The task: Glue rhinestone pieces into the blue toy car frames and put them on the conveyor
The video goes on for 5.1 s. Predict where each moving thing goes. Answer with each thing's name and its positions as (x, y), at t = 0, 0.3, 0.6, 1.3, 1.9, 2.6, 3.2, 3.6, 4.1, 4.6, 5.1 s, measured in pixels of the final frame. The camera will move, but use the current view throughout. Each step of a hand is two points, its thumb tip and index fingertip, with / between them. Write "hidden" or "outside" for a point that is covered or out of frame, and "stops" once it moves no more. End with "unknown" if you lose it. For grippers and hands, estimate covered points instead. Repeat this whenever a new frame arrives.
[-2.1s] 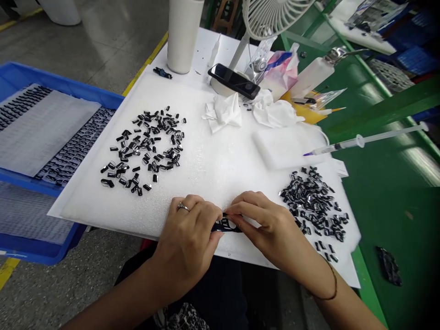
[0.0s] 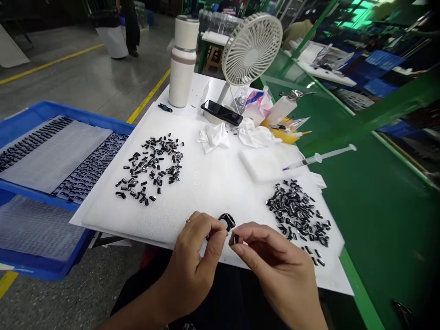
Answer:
dark blue toy car frame: (221, 225) (228, 230) (228, 230) (225, 231) (221, 234) (215, 228) (214, 229) (217, 233) (233, 242) (255, 269) (252, 302)
small shiny black piece: (236, 239) (245, 258) (248, 268) (263, 245) (243, 239) (218, 224) (215, 224) hidden hidden hidden hidden
left hand: (219, 231)/(224, 243) (244, 245)/(246, 265) (247, 254)/(247, 277) (220, 241)/(221, 240) (211, 238)/(221, 229) (212, 231)/(213, 220) (212, 233)/(213, 220) (211, 232)/(214, 225) (226, 251)/(228, 230) (232, 267)/(248, 251) (231, 295)/(243, 300)
right hand: (234, 240)/(234, 234) (242, 262)/(246, 257) (246, 269)/(253, 267) (263, 250)/(264, 241) (247, 239)/(242, 240) (224, 226)/(220, 225) (221, 223)/(219, 229) (219, 223)/(217, 228) (240, 241)/(241, 232) (253, 266)/(253, 257) (255, 294)/outside

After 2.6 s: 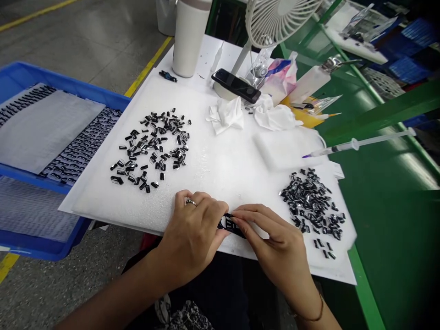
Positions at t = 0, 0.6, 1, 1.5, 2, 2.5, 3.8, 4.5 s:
dark blue toy car frame: (231, 224) (230, 224) (233, 230) (258, 246) (295, 285) (289, 325) (299, 327) (295, 318)
left hand: (224, 224)/(227, 213) (224, 226)/(227, 213) (222, 225)/(228, 219) (245, 251)/(249, 228) (254, 272)/(282, 260) (252, 303)/(271, 315) (248, 298)/(272, 292) (268, 304)/(272, 289)
right hand: (237, 219)/(233, 218) (234, 216)/(231, 221) (231, 215)/(228, 221) (261, 240)/(264, 231) (277, 269)/(286, 266) (278, 301)/outside (284, 300)/outside (277, 296)/(302, 324)

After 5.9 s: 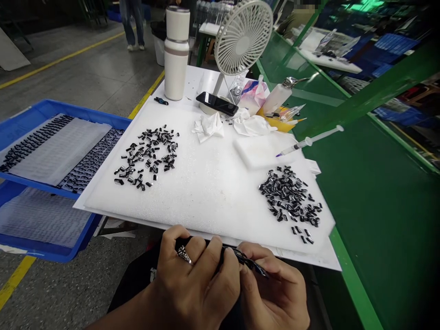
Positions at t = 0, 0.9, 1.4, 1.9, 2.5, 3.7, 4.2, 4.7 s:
dark blue toy car frame: (241, 258) (241, 265) (247, 265) (275, 264) outside hidden hidden hidden
left hand: (231, 269)/(233, 255) (226, 266)/(232, 259) (231, 270)/(236, 263) (236, 261)/(241, 264) (223, 252)/(233, 255) (232, 271)/(246, 268) (234, 281)/(252, 283) (236, 275)/(250, 278)
right hand: (246, 261)/(262, 267) (244, 273)/(255, 278) (248, 272)/(265, 273) (269, 264)/(282, 261) outside unknown

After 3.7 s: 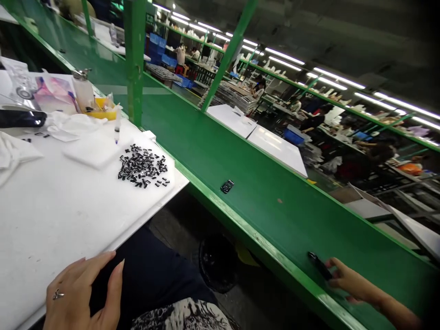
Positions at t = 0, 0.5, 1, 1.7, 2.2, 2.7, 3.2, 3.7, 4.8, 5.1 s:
dark blue toy car frame: (320, 266) (305, 247) (290, 222) (67, 250) (81, 239) (76, 238) (73, 236) (73, 235) (75, 236) (71, 240)
glue syringe with purple tip: (118, 123) (118, 123) (118, 123) (118, 123) (114, 121) (88, 162) (97, 188) (94, 190) (80, 205) (96, 198)
left hand: (116, 263)/(110, 255) (120, 269)/(117, 259) (120, 262)/(119, 256) (80, 247)/(74, 231) (80, 245)/(78, 223) (75, 246)/(65, 241) (72, 241)/(62, 235) (75, 240)/(53, 243) (79, 239)/(55, 246) (78, 245)/(60, 261)
right hand: (326, 276)/(327, 266) (309, 253)/(314, 253) (293, 225)/(295, 231) (93, 234)/(82, 220) (103, 125)/(105, 119) (83, 153)/(76, 165) (98, 161)/(95, 199) (89, 168)/(96, 195) (79, 190)/(87, 214) (104, 187)/(112, 206)

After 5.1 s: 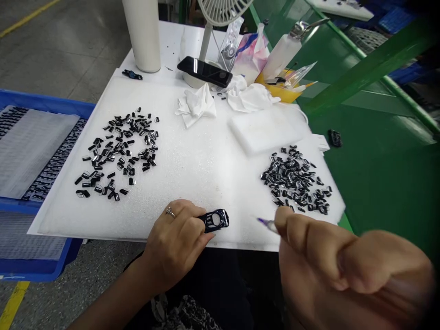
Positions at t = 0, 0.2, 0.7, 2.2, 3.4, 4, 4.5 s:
glue syringe with purple tip: (316, 243) (310, 238) (288, 229) outside (328, 114) stops
small shiny black piece: hidden hidden hidden hidden (279, 155) (241, 259) (232, 273)
left hand: (210, 229)/(200, 237) (209, 235)/(204, 248) (209, 236)/(205, 252) (207, 232)/(211, 241) (203, 225)/(209, 228) (219, 257)/(234, 262) (217, 265)/(228, 282)

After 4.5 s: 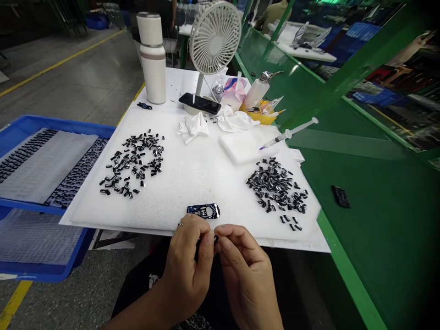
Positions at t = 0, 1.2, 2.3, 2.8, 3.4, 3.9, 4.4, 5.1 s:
small shiny black piece: (216, 239) (215, 207) (200, 204) (201, 204) hidden hidden hidden hidden
left hand: (206, 235)/(213, 246) (193, 214)/(196, 209) (194, 212)/(195, 206) (192, 216)/(195, 203) (158, 218)/(156, 207) (193, 213)/(196, 206) (183, 220)/(184, 207) (135, 189)/(138, 189)
right hand: (220, 236)/(217, 231) (216, 210)/(216, 209) (205, 200)/(201, 205) (205, 202)/(205, 205) (207, 204)/(203, 207) (207, 202)/(205, 207) (207, 204)/(202, 201) (226, 209)/(221, 205)

